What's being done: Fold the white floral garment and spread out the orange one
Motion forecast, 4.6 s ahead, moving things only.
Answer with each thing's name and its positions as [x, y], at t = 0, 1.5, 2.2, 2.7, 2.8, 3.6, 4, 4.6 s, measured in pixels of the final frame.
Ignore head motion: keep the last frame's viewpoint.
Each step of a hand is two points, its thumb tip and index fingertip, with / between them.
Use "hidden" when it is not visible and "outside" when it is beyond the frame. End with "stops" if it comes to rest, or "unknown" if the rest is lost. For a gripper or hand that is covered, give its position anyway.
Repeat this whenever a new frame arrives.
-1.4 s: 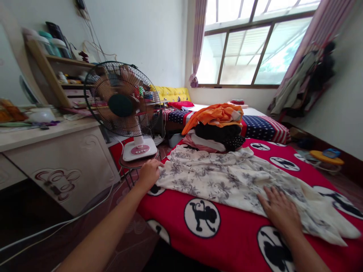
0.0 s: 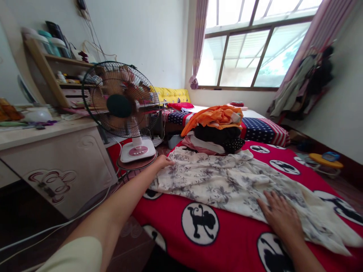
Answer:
white floral garment: [234, 181] [232, 183] [232, 181] [230, 182] [230, 182] [230, 182] [229, 184] [226, 184]
left hand: [175, 163]/[171, 165] [176, 154]/[174, 151] [174, 176]/[176, 177] [165, 203]/[169, 205] [161, 200]/[164, 203] [161, 171]/[159, 173] [167, 220]/[179, 196] [156, 217]/[164, 221]
right hand: [261, 202]/[266, 192] [260, 201]/[265, 192] [225, 196]/[220, 187] [195, 205]/[188, 205] [198, 206]/[192, 207] [200, 215]/[191, 210] [209, 207]/[200, 200] [239, 198]/[229, 198]

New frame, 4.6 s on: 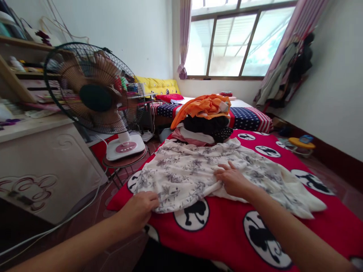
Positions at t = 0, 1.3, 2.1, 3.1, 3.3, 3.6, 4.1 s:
white floral garment: [216, 172] [216, 169] [211, 168] [211, 184] [211, 185] [212, 184] [215, 185]
left hand: [146, 212]/[156, 214] [189, 169]/[193, 163] [211, 196]/[217, 179] [156, 188]/[175, 185] unknown
right hand: [227, 184]/[218, 185] [192, 182]/[187, 172] [283, 191]/[281, 188] outside/[321, 248] outside/[326, 243] [271, 198]/[272, 197] [283, 204]/[283, 206]

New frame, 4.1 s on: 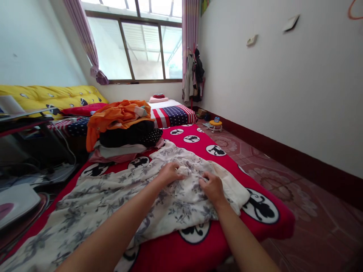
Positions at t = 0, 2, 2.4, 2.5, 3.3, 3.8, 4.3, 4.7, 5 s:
white floral garment: [146, 198] [151, 197] [142, 201] [138, 205] [143, 204] [144, 205] [140, 207] [139, 208] [142, 205]
left hand: [184, 178]/[180, 171] outside [111, 223]/[121, 216] [125, 211]/[133, 205] [130, 207]/[136, 205] [130, 207]/[136, 205] [130, 207]/[136, 205] [130, 206]/[136, 199] [130, 206]/[137, 203]

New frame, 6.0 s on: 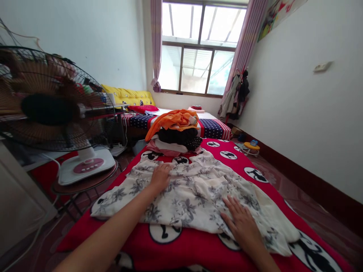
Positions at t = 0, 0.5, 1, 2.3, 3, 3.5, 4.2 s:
white floral garment: [187, 193] [184, 195] [183, 196] stops
left hand: [169, 177]/[174, 168] [165, 174]/[171, 172] [164, 174]/[170, 172] [156, 189]/[164, 185] [144, 171]/[135, 169] [145, 172]/[140, 173] [134, 164]/[133, 164]
right hand: [222, 214]/[222, 200] [213, 166]/[213, 166] unknown

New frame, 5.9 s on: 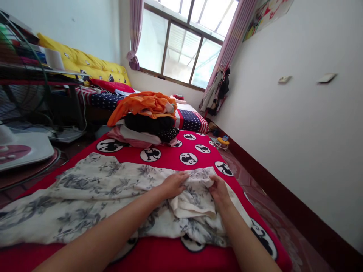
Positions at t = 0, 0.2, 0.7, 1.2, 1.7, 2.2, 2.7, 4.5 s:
left hand: [184, 187]/[191, 176] [185, 189]/[187, 175] [189, 195]/[192, 178] [198, 198]/[195, 180] [197, 198]/[201, 184] [199, 204]/[205, 189] [172, 211]/[176, 195] [65, 230]/[78, 221]
right hand: [209, 175]/[210, 176] [211, 177]/[212, 176] [200, 186]/[201, 182] [209, 200]/[216, 204] [208, 168]/[209, 170] [201, 174]/[200, 166] [198, 187]/[198, 175] [81, 183]/[78, 182]

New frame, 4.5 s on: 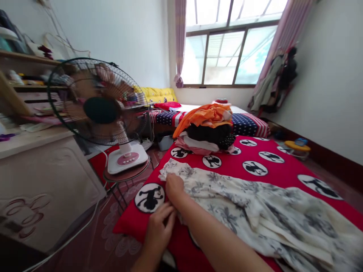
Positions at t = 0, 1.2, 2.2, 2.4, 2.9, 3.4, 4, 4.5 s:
white floral garment: [238, 208] [302, 227] [290, 227] [299, 230] [301, 231] [312, 228] [299, 228] [286, 229]
left hand: [174, 212]/[179, 208] [337, 220]/[338, 210] [261, 185]/[261, 184] [268, 189]/[272, 186] [262, 254]/[267, 244] [260, 232]/[264, 234] [292, 258]/[301, 240] [257, 196]/[257, 189]
right hand: [171, 180]/[168, 179] [354, 221]/[338, 215] [354, 207]/[349, 206] outside outside outside [330, 250]/[316, 221] [304, 223]/[293, 208]

